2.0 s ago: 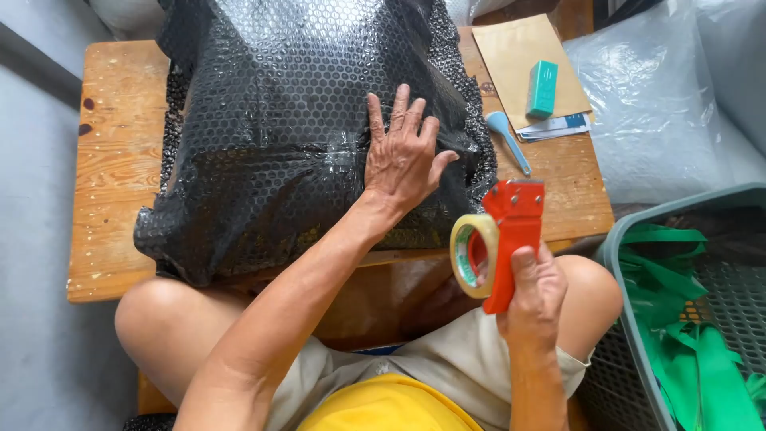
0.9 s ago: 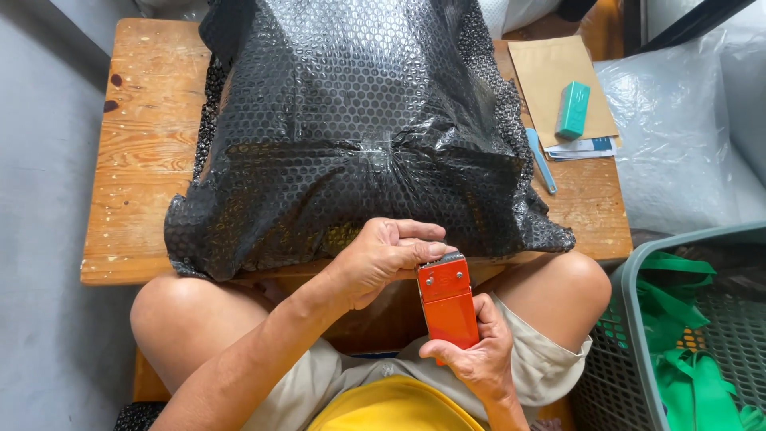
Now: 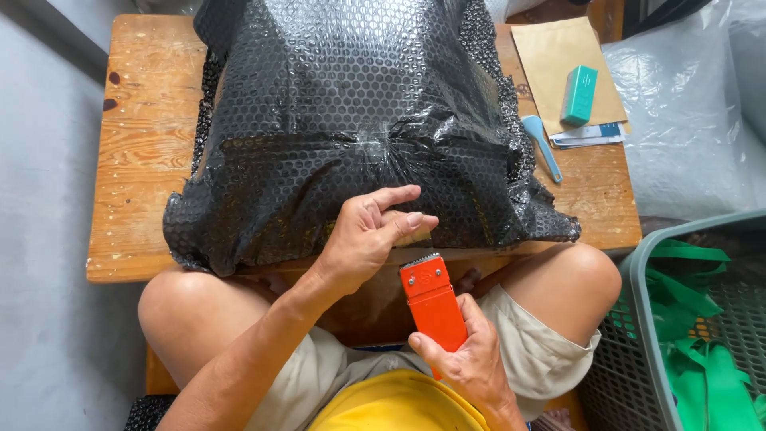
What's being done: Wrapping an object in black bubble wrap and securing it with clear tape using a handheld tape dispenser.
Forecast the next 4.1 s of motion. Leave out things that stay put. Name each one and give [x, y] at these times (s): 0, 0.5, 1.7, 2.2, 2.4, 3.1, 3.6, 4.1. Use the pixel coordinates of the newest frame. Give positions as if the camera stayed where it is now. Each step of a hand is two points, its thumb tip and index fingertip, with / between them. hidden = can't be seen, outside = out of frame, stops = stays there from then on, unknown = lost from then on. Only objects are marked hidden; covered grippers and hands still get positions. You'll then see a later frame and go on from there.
red tape dispenser: [433, 306] [459, 314] [622, 187] [627, 194] stops
black bubble-wrapped package: [361, 127] [361, 127] [361, 127] [361, 127] [361, 127] [361, 127] [361, 127] [349, 109]
piece of clear tape: [415, 236] hidden [424, 198] [392, 181] [393, 196] [375, 232] [416, 163] [296, 132]
left hand: [415, 221]/[418, 190] [462, 295]/[479, 257] [354, 189]/[404, 161] [363, 213]/[385, 160] [344, 220]/[378, 163] [390, 304]/[351, 201] [298, 135]/[268, 79] [278, 129]/[271, 137]
right hand: [417, 342]/[435, 321] [426, 325]/[442, 306] [600, 203]/[636, 203] [476, 189]/[482, 159] [433, 185]/[420, 159] [401, 239]/[435, 219] [440, 163]/[489, 117] [311, 127]/[269, 51]

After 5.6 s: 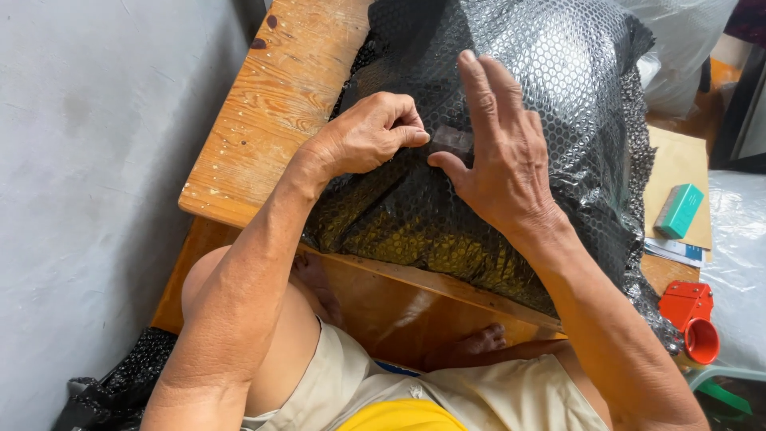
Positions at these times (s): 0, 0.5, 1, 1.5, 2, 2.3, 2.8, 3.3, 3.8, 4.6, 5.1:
black bubble-wrapped package: [491, 150] [489, 150] [491, 152] [495, 156] [492, 154] [493, 153] [490, 151] [492, 154] [517, 161] [507, 154] [508, 158]
piece of clear tape: [451, 140] [445, 135] [440, 145] [439, 146] [431, 155] [442, 154] [443, 155] [461, 160] stops
left hand: [425, 135]/[412, 142] [422, 138]/[409, 145] [417, 143]/[413, 130] [424, 139]/[413, 124] [422, 140]/[408, 125] [421, 140]/[406, 129] [420, 144]/[408, 134] [449, 179]/[459, 126] [432, 144]/[361, 85] [376, 118]/[361, 131] [371, 148]/[359, 142]
right hand: [436, 156]/[466, 63] [419, 136]/[521, 53] [428, 159]/[517, 61] [436, 141]/[531, 67] [430, 169]/[512, 74] [465, 168]/[524, 78] [472, 163]/[508, 91] [464, 141]/[500, 91] [574, 206]/[614, 164] [547, 206]/[573, 168] [547, 208]/[573, 170]

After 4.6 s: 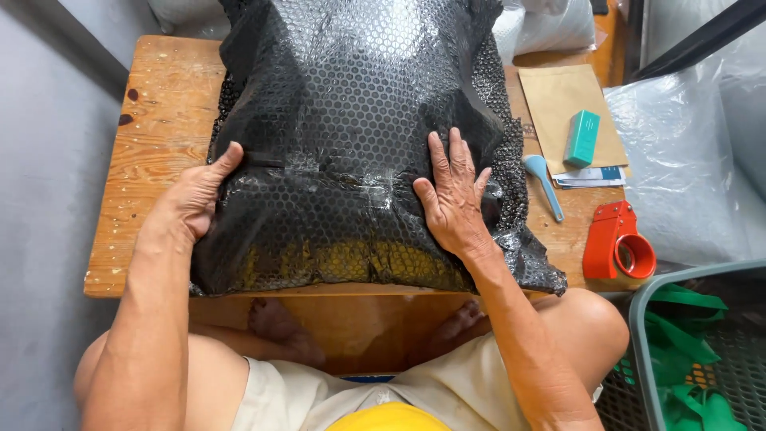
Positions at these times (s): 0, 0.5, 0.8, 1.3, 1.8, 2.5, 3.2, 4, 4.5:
red tape dispenser: [618, 244] [618, 244] [618, 244] [616, 241] [603, 240] [467, 320] [451, 336] [448, 339] [461, 326]
black bubble-wrapped package: [359, 144] [356, 148] [364, 149] [375, 154] stops
piece of clear tape: hidden hidden hidden hidden hidden hidden [441, 271] [436, 268] [470, 273]
left hand: [239, 148]/[243, 162] [240, 177]/[235, 174] [242, 176]/[242, 179] [286, 123]/[268, 87] [427, 187]/[450, 176] [456, 258]/[450, 237] [440, 260]/[434, 226] [436, 254]/[430, 221] [464, 281]/[468, 252]
right hand: [417, 179]/[431, 136] [417, 181]/[431, 138] [420, 181]/[436, 136] [592, 242]/[626, 260] [607, 263]/[595, 228] [468, 344]/[461, 307] [429, 376]/[448, 347] [424, 377]/[442, 355] [429, 362]/[450, 343]

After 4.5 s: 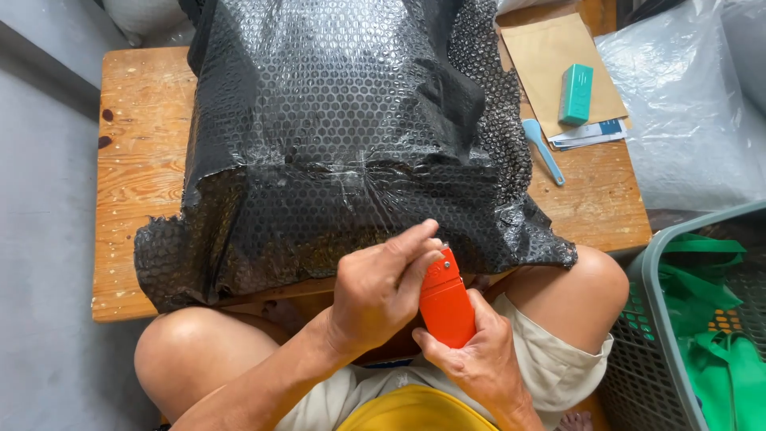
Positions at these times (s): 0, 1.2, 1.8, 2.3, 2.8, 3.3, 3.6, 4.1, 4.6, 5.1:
red tape dispenser: [446, 299] [605, 193] [619, 203] stops
piece of clear tape: [437, 245] [424, 204] [441, 242] [453, 266] [499, 237] [437, 145] [433, 154] [431, 164] [430, 173] [425, 168]
left hand: [434, 255]/[429, 225] [349, 198]/[395, 174] [385, 242]/[424, 201] [438, 325]/[438, 232] [425, 202]/[421, 167] [432, 211]/[425, 171] [411, 181]/[412, 150] [412, 179]/[414, 147] [412, 178]/[416, 151] [405, 171]/[420, 151]
right hand: [420, 339]/[440, 317] [579, 208]/[615, 215] [468, 251]/[464, 234] [456, 288]/[470, 284] [518, 254]/[531, 241] [449, 155]/[450, 140] [448, 159]/[448, 147] [441, 168]/[442, 169] [439, 179]/[442, 180] [430, 179]/[435, 172]

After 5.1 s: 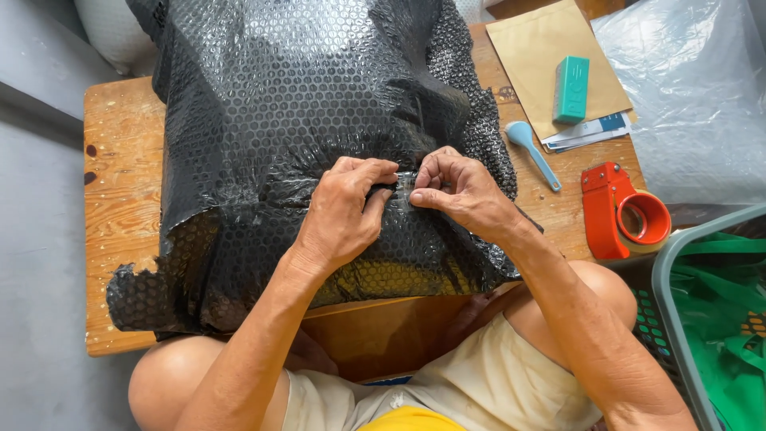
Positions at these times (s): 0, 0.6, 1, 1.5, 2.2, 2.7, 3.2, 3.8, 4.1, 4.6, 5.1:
piece of clear tape: [406, 187] [411, 184] [408, 184] [406, 187] [402, 193] [408, 188] [353, 192] stops
left hand: [385, 193]/[398, 172] [387, 195]/[396, 166] [388, 194]/[394, 160] [381, 190]/[403, 179] [382, 187]/[399, 168] [398, 200]/[398, 189] [383, 185]/[388, 167] [242, 199]/[163, 164] [204, 186]/[177, 177] [218, 197]/[199, 178] [171, 219]/[181, 211]
right hand: [412, 198]/[419, 189] [401, 194]/[444, 148] [407, 166]/[446, 147] [402, 177]/[455, 139] [393, 195]/[443, 140] [424, 185]/[465, 140] [426, 174]/[434, 149] [368, 246]/[391, 183] [376, 244]/[399, 180] [378, 240]/[400, 177] [387, 194]/[419, 155]

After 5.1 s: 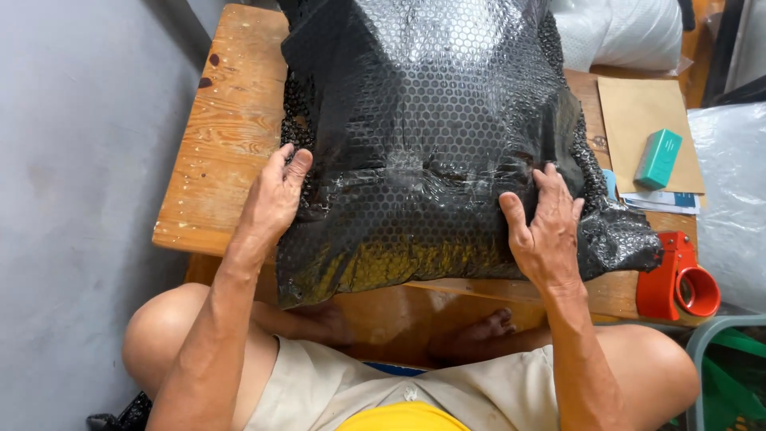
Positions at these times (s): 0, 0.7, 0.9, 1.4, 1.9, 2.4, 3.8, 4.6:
red tape dispenser: [675, 280] [675, 280] [675, 280] [675, 280] [675, 280] [682, 262] [476, 335] [482, 336]
left hand: [305, 149]/[289, 146] [300, 190]/[306, 182] [291, 189]/[294, 179] [293, 168]/[277, 142] [337, 194]/[330, 176] [363, 171]/[358, 138] [475, 278]/[476, 253] [484, 278]/[488, 239]
right hand: [504, 196]/[534, 173] [358, 229]/[349, 178] [355, 230]/[347, 181] [355, 230]/[349, 175] [700, 210]/[706, 206] [668, 265]/[687, 285] [445, 366]/[475, 342] [456, 369]/[485, 354]

